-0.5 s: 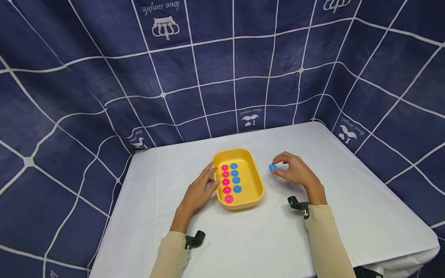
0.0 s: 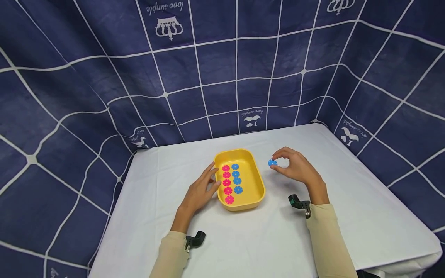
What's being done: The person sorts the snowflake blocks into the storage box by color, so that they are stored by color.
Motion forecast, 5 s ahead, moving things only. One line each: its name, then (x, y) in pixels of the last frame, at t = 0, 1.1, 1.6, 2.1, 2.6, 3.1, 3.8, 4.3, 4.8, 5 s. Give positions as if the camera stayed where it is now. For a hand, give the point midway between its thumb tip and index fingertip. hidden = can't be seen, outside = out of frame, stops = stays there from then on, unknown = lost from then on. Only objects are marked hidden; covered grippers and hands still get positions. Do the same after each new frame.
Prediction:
blue snowflake block: (273, 163) (237, 169) (227, 170) (225, 176) (226, 181) (232, 192) (236, 198) stops
right hand: (271, 165) (234, 171) (225, 173) (224, 178) (225, 184) (231, 196) (235, 202) (236, 201) (234, 201) (231, 198)

